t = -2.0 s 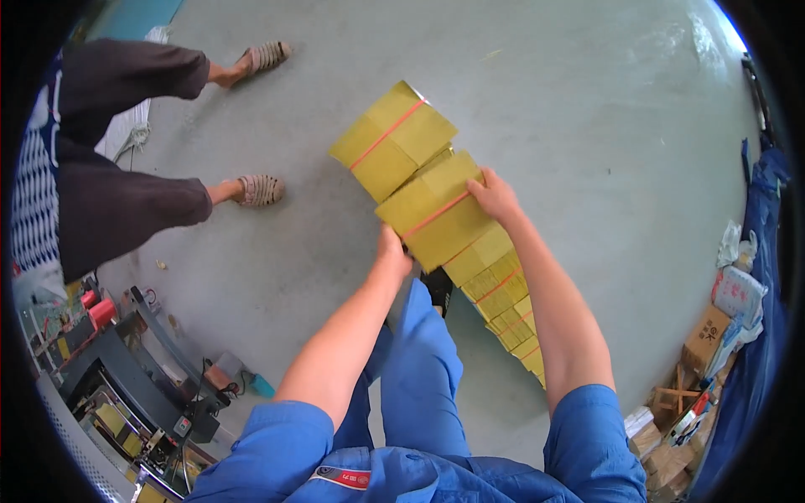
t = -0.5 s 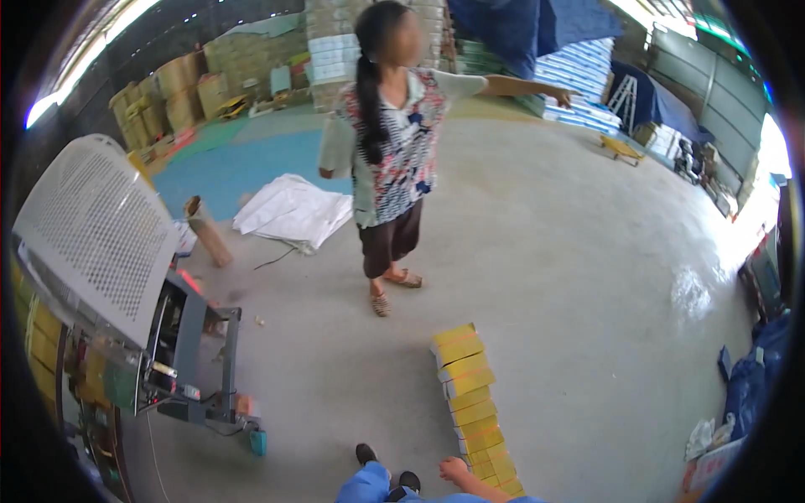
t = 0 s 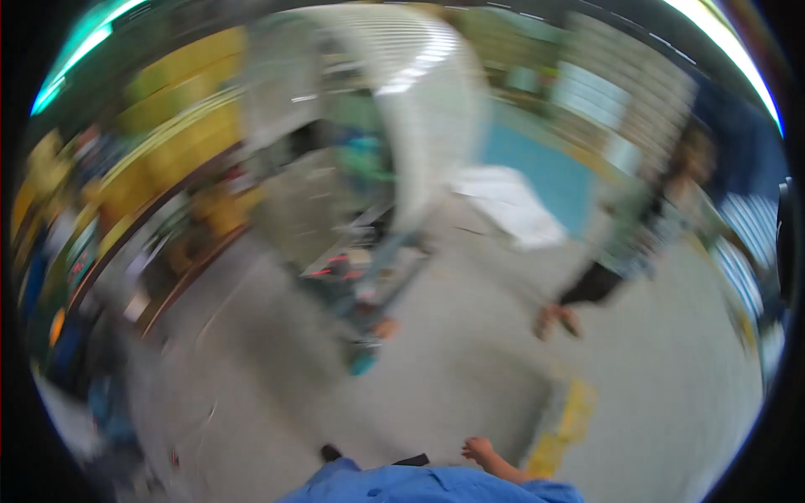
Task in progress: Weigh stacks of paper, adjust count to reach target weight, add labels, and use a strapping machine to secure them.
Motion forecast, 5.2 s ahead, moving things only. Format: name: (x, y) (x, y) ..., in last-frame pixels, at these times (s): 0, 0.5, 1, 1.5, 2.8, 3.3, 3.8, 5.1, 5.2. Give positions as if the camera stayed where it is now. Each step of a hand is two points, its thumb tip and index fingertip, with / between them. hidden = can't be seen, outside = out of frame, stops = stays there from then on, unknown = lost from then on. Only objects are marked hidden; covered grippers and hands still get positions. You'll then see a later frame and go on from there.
left hand: (279, 418)/(281, 416) (179, 357)/(186, 359) (127, 303)/(133, 308) (92, 231)/(91, 237) (85, 237)/(87, 243) (86, 241)/(86, 243) (83, 238)/(84, 234) (85, 239)/(86, 242) (85, 240)/(86, 243)
right hand: (462, 443)/(459, 442) (328, 373)/(329, 375) (254, 274)/(254, 277) (202, 273)/(204, 277) (88, 230)/(91, 233) stops

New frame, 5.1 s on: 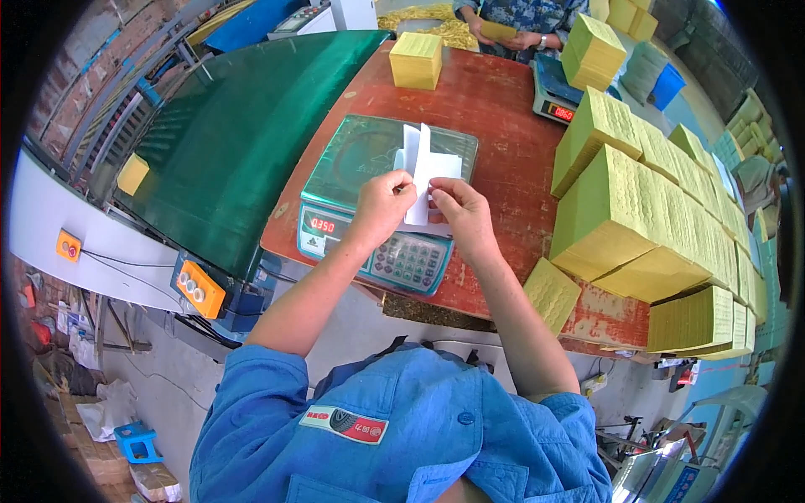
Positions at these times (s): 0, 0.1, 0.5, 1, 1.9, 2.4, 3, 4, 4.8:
yellow paper stack: (691, 321) (691, 321) (691, 321) (691, 321) (691, 321) (691, 321) (691, 321) (676, 344) (628, 481)
white label sheet: (414, 161) (411, 161) (401, 155) (510, 168) (705, 303) (708, 311) (721, 320) (707, 343) hidden
white label sheet: (425, 170) (425, 169) (436, 165) (556, 222) (618, 379) (607, 380) (593, 401) (636, 364) (584, 502)
left hand: (418, 188)/(414, 196) (414, 188)/(411, 196) (402, 186)/(404, 194) (430, 214)/(449, 163) (713, 279)/(713, 274) (717, 284)/(718, 280) (731, 293)/(735, 286) (700, 344)/(710, 327) (656, 447)/(652, 453)
right hand: (437, 192)/(432, 184) (438, 193)/(434, 184) (430, 180)/(444, 173) (574, 246)/(576, 239) (620, 392)/(617, 384) (610, 392)/(604, 385) (606, 399)/(604, 391) (636, 370)/(640, 358) outside/(593, 500)

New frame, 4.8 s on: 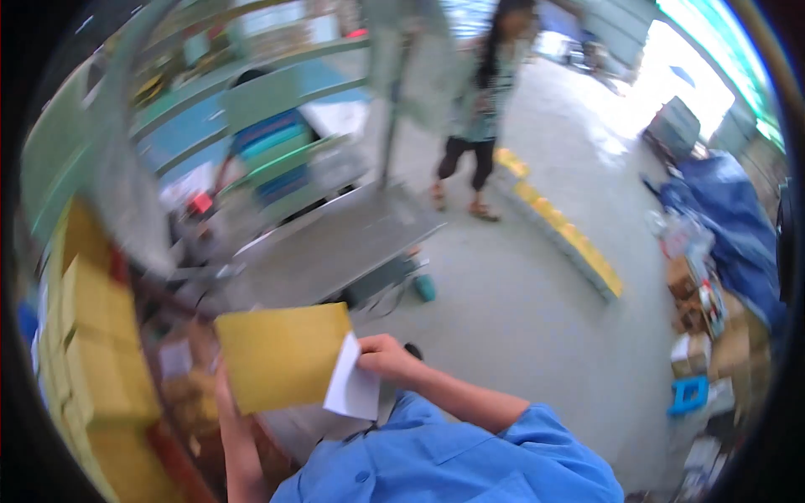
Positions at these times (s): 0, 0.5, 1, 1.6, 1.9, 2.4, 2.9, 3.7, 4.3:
yellow paper stack: (284, 357) (338, 263) (346, 269) (347, 269) (352, 263) (347, 261) (351, 260) (348, 261) (346, 264)
white label sheet: (352, 380) (382, 264) (379, 237) hidden hidden hidden (392, 240) (393, 247) hidden
left hand: (226, 368)/(235, 351) (313, 286)/(316, 282) (292, 300)/(305, 293) (295, 299)/(302, 294) (298, 300)/(305, 295) (292, 294)/(304, 290) (292, 294)/(303, 291) (291, 295)/(301, 291) (284, 301)/(299, 293)
right hand: (360, 366)/(341, 363) (388, 253)/(379, 255) (394, 249)/(380, 250) (390, 252)/(380, 251) (399, 238)/(388, 243) (398, 245)/(389, 246) (407, 241)/(399, 242) (399, 250)/(389, 243) (396, 248)/(386, 244)

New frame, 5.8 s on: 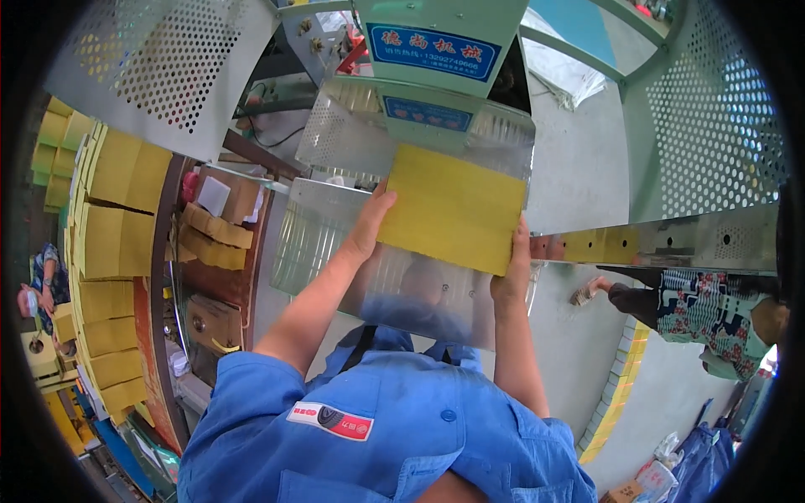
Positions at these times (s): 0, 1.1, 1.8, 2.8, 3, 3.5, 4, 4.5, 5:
yellow paper stack: (452, 210) (467, 195) (393, 265) (388, 271) (385, 274) (385, 274) (385, 280) (384, 277) (384, 265)
left hand: (394, 192)/(405, 174) (420, 178)/(435, 175) (333, 259)/(333, 239) (336, 238)/(353, 225) (331, 243)/(348, 231) (326, 245)/(342, 233) (329, 250)/(339, 237) (326, 250)/(332, 239) (325, 245)/(329, 236)
right hand: (522, 228)/(512, 208) (526, 214)/(504, 205) (459, 280)/(459, 275) (459, 290)/(449, 296) (460, 292)/(448, 300) (462, 294)/(448, 301) (437, 314)/(443, 308) (446, 302)/(450, 296) (434, 288)/(440, 279)

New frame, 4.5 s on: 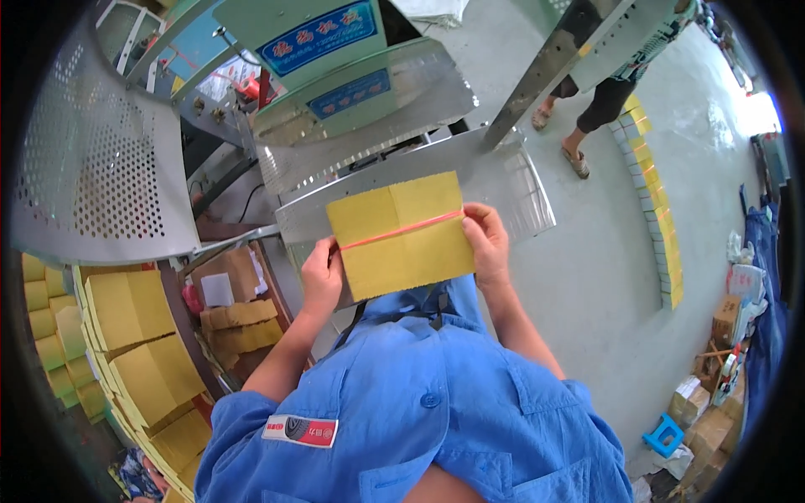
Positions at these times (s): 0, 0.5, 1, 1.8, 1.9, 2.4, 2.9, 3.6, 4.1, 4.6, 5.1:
yellow paper stack: (401, 236) (394, 229) (386, 229) (387, 195) (369, 196) (542, 248) (662, 258) (690, 200) (672, 162) (647, 160) (639, 153)
white label sheet: hidden hidden hidden hidden hidden hidden (655, 226) (680, 173) hidden hidden hidden
white label sheet: hidden (446, 191) (436, 191) (432, 181) (432, 180) hidden hidden (704, 207) hidden hidden hidden
left hand: (338, 251)/(337, 239) (335, 247)/(333, 238) (312, 229)/(324, 221) (303, 217)/(321, 200) (299, 215)/(307, 200) (499, 234)/(507, 226) (679, 235)/(670, 213) (690, 165)/(687, 174) (660, 144)/(661, 151) (637, 152)/(638, 158) (631, 148)/(625, 155)
right hand: (466, 220)/(466, 214) (449, 217)/(449, 208) (447, 214)/(446, 204) (469, 197)/(462, 178) (454, 185)/(447, 168) (579, 269)/(570, 249) (654, 286)/(644, 272) (699, 222)/(688, 217) (688, 169)/(678, 173) (658, 154)/(653, 162) (646, 150)/(646, 150)

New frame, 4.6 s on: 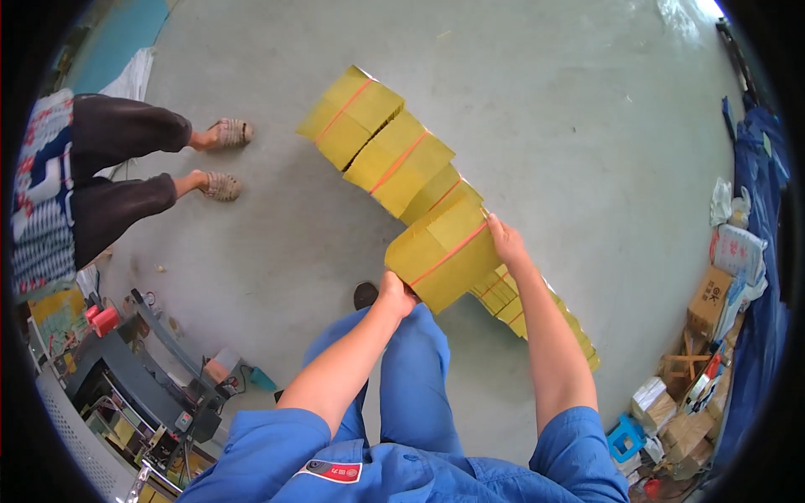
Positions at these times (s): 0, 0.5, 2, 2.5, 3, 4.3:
yellow paper stack: (445, 253) (441, 217) hidden hidden hidden hidden
left hand: (402, 254)/(420, 255) (398, 234)/(403, 236) (418, 490)/(421, 483) outside outside outside
right hand: (491, 216)/(488, 222) (468, 191)/(479, 180) (344, 449)/(338, 434) (306, 449)/(306, 442) outside/(223, 496) (175, 459)/(173, 454)

